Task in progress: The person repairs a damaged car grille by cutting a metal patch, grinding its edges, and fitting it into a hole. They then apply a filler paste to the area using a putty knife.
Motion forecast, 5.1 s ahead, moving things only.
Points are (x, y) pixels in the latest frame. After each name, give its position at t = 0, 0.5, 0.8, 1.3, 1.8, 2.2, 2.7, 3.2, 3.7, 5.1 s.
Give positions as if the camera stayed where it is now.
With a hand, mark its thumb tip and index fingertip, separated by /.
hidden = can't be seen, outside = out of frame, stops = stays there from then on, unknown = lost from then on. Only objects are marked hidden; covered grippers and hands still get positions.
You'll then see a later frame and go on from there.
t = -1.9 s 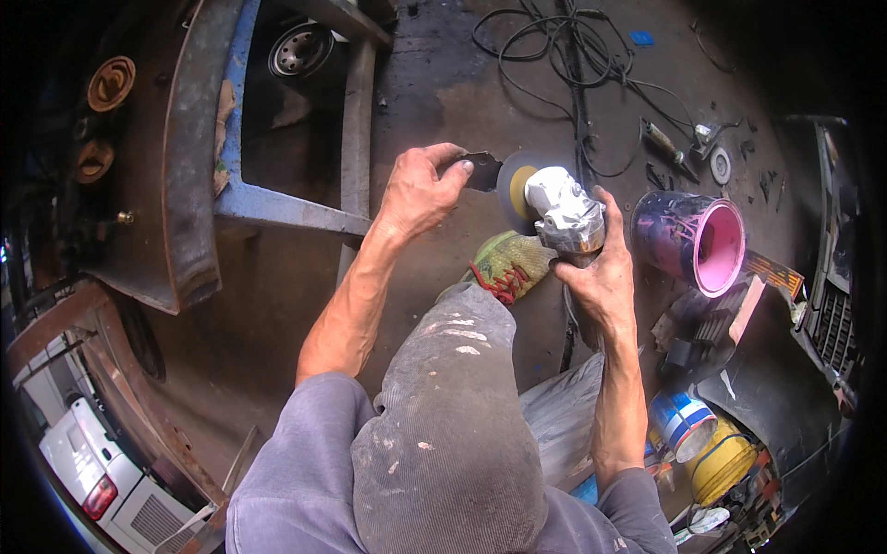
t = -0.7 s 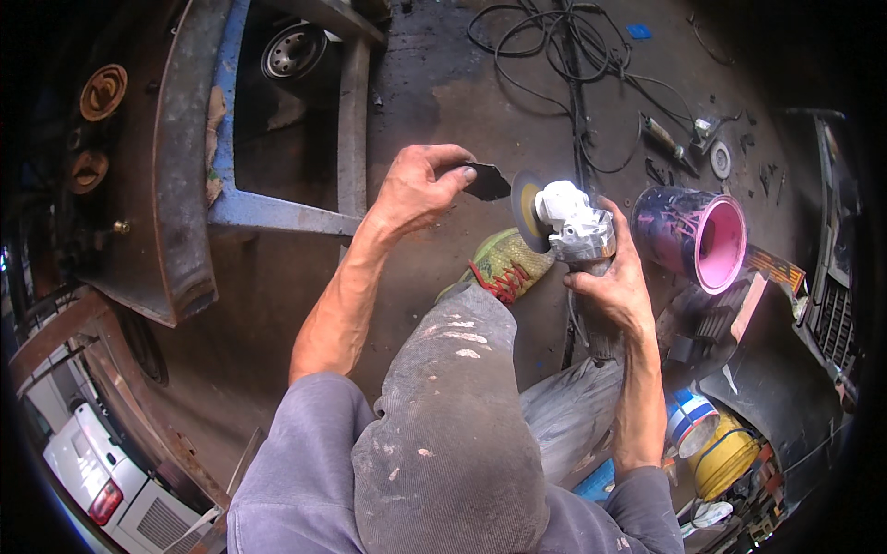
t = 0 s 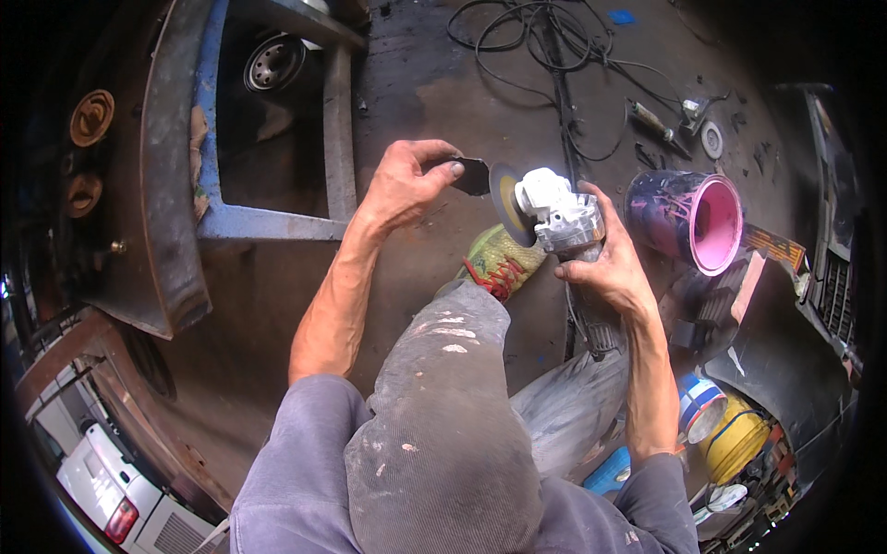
angle grinder with silver head: (571, 230) (573, 229) (562, 232) (585, 208) (582, 198) (581, 189) (588, 183) (575, 186) (584, 191) (591, 183)
small dark flat patch piece: (468, 176) (477, 145) (500, 138) (501, 139) (495, 149) (497, 160) (482, 150) (489, 143) (488, 142) (501, 164)
left hand: (459, 169)/(460, 164) (457, 143)/(461, 142) (488, 143)/(489, 141) (488, 136)/(490, 133) (482, 143)/(480, 140) (484, 156)/(487, 153) (459, 148)/(466, 148) (472, 147)/(475, 143) (469, 144)/(474, 141) (478, 160)/(477, 147)
right hand: (564, 274)/(582, 188) (558, 261)/(580, 184) (549, 259)/(553, 209) (571, 247)/(618, 181) (574, 233)/(618, 167) (576, 225)/(617, 157) (578, 218)/(624, 154) (572, 224)/(611, 157) (574, 225)/(621, 159) (587, 222)/(624, 155)

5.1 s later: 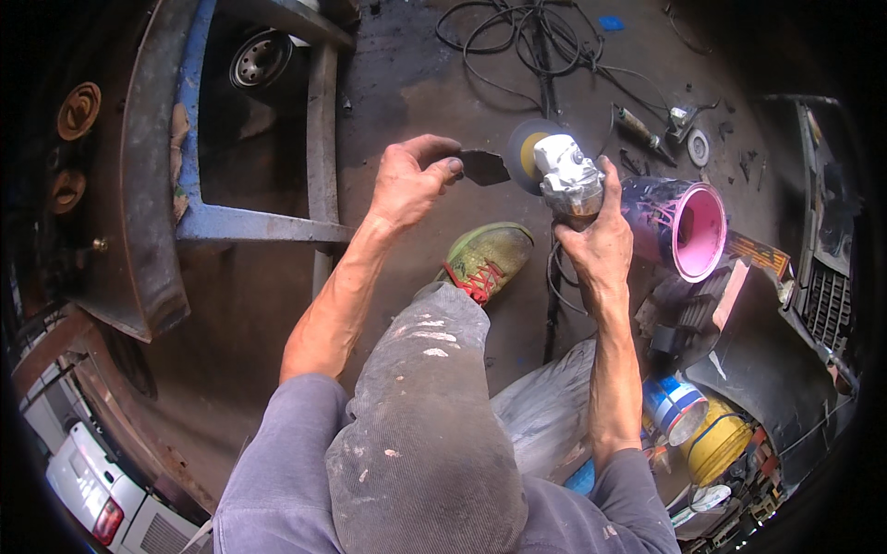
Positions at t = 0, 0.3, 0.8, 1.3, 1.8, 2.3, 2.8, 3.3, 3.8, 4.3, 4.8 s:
angle grinder with silver head: (571, 187) (564, 204) (568, 216) (577, 221) (572, 224) (576, 229) (566, 229) (553, 231) (576, 226) (604, 228) (550, 156)
small dark flat patch piece: (481, 168) (475, 165) (477, 162) (475, 157) (476, 161) (457, 164) (466, 162) (465, 163) (456, 164) stops
left hand: (457, 163)/(457, 150) (458, 167)/(462, 148) (445, 172)/(459, 153) (430, 168)/(435, 147) (432, 162)/(433, 143) (400, 166)/(414, 149) (409, 163)/(423, 155) (416, 159)/(432, 156) (412, 157)/(420, 147) (523, 279)/(524, 257) (512, 238)/(526, 260)
right hand: (567, 226)/(606, 159) (559, 246)/(588, 165) (560, 253)/(584, 175) (565, 254)/(595, 181) (555, 258)/(590, 185) (562, 265)/(590, 192) (562, 269)/(596, 189) (550, 271)/(585, 191) (568, 265)/(606, 193) (589, 246)/(613, 188) (540, 149)/(546, 122)

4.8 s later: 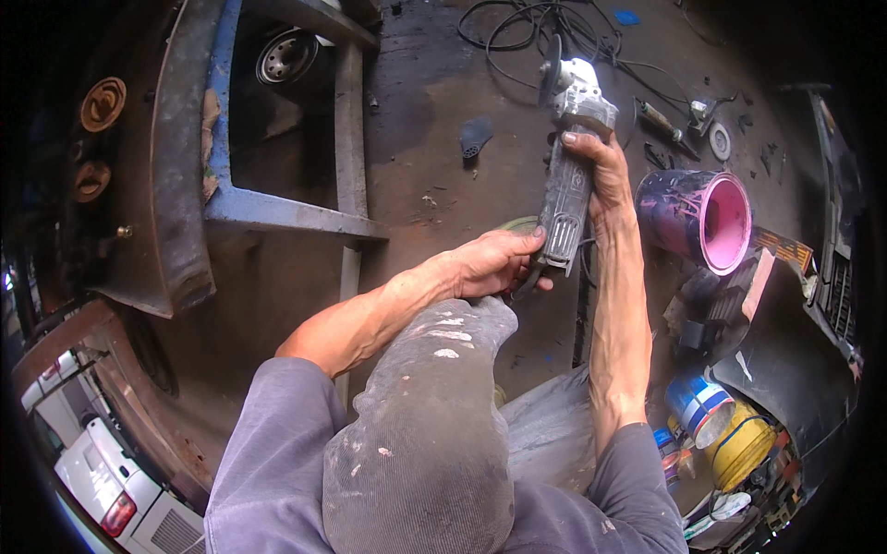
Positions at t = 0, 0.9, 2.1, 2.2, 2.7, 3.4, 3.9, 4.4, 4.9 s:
angle grinder with silver head: (577, 145) (444, 113) (466, 115) (466, 115) (466, 115) (466, 115) (466, 115) hidden hidden
small dark flat patch piece: (475, 136) (506, 153) (666, 376) (670, 402) (679, 462) (664, 382) hidden hidden hidden
left hand: (541, 230)/(555, 253) (456, 179)/(427, 164) (628, 326)/(616, 322) (645, 372)/(628, 369) (636, 379)/(609, 369) (646, 252)/(604, 227) (625, 355)/(612, 320) (629, 407)/(616, 386) (701, 459)/(678, 436)
right hand: (567, 140)/(571, 115) (488, 157)/(499, 154) (633, 365)/(623, 365) (647, 381)/(631, 386) (674, 478)/(667, 474) (650, 391)/(649, 382) (660, 356)/(648, 350) (656, 351)/(651, 344) (654, 343)/(653, 338)

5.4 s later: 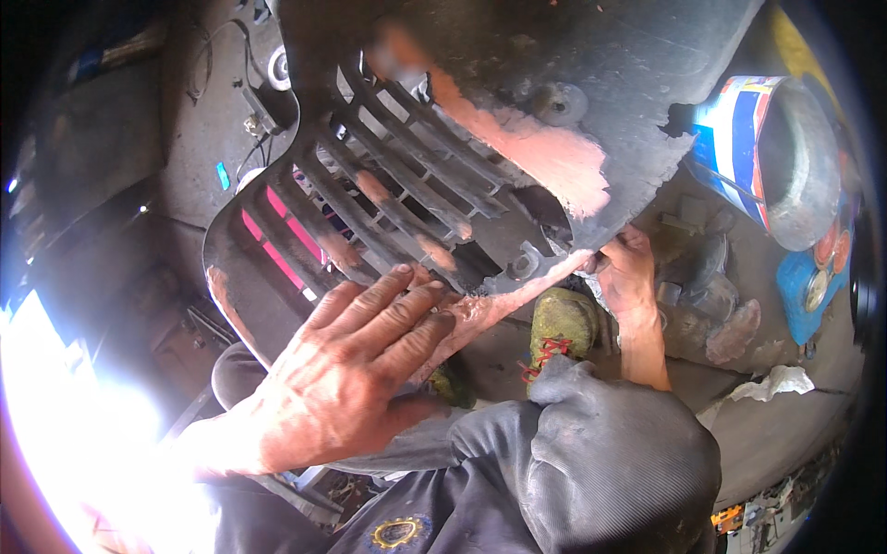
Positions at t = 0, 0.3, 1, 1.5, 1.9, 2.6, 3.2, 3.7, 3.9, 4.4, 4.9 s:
small dark flat patch piece: (543, 215) (543, 224) (544, 229) (537, 232) (603, 253) (547, 305) (558, 240) (531, 214) (522, 217) (500, 248) (492, 254)
left hand: (403, 415)/(448, 313) (413, 404)/(471, 304) (426, 392)/(486, 309) (416, 384)/(482, 302) (483, 489)/(510, 449) (531, 313)/(521, 334) (536, 385)/(529, 377) (370, 370)/(359, 332) (374, 309)/(390, 271) (434, 340)/(451, 269) (428, 308)/(447, 250)
right hand: (592, 223)/(584, 219) (603, 231)/(595, 226) (605, 235)/(597, 230) (600, 238)/(594, 233) (637, 266)/(633, 252) (585, 287)/(577, 268) (570, 255)/(570, 237) (559, 218)/(547, 222) (556, 211)/(541, 196) (517, 210)/(506, 202) (515, 219)/(508, 211)

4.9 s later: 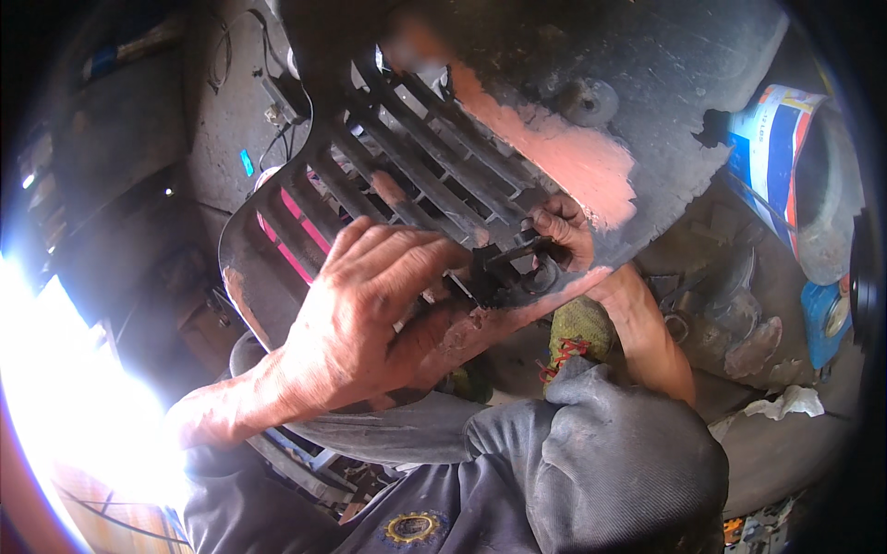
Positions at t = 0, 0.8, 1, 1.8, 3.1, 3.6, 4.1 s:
small dark flat patch piece: (513, 253) (530, 212) (533, 221) (513, 236) (548, 238) (536, 244) (533, 245)
left hand: (440, 317)/(460, 260) (463, 258)/(482, 229) (467, 245)/(485, 212) (452, 245)/(462, 227) (466, 329)/(458, 279) (462, 333)/(460, 278) (477, 333)/(472, 267)
right hand: (537, 219)/(532, 210) (578, 218)/(567, 203) (578, 214)/(564, 200) (561, 259)/(544, 220) (614, 241)/(591, 210) (593, 277)/(570, 216) (590, 265)/(567, 210)

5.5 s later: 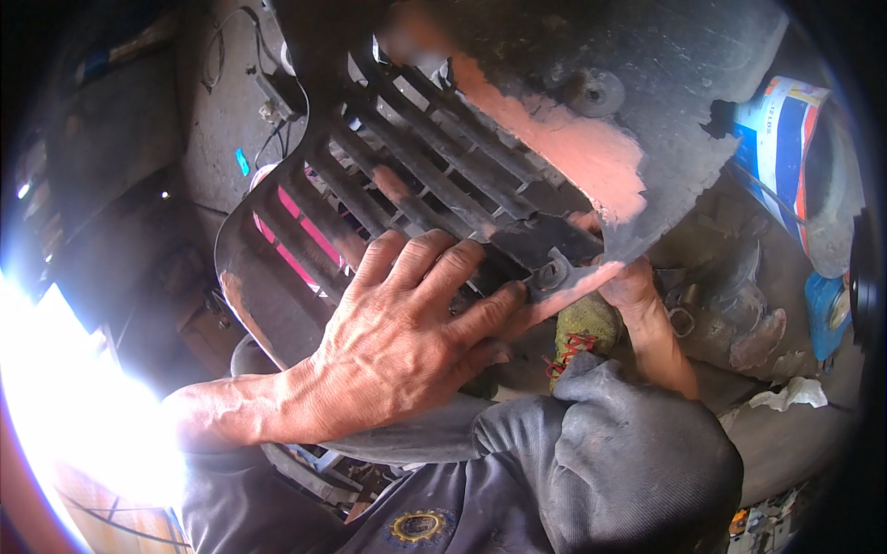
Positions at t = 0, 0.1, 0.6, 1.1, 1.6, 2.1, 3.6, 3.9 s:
small dark flat patch piece: (546, 240) (549, 237) (560, 228) (561, 229) (566, 234) (567, 230) (558, 222) (553, 221)
left hand: (477, 350)/(514, 293) (475, 350)/(516, 293) (494, 344)/(511, 288) (484, 333)/(505, 270) (479, 344)/(511, 272) (489, 344)/(502, 259) (493, 351)/(528, 265) (500, 354)/(527, 271)
right hand: (615, 264)/(575, 222) (617, 255)/(587, 212) (632, 243)/(625, 202) (618, 216)/(619, 194) (590, 182)/(590, 152) (575, 181)/(571, 151) (581, 218)/(579, 183) (572, 216)/(570, 180)

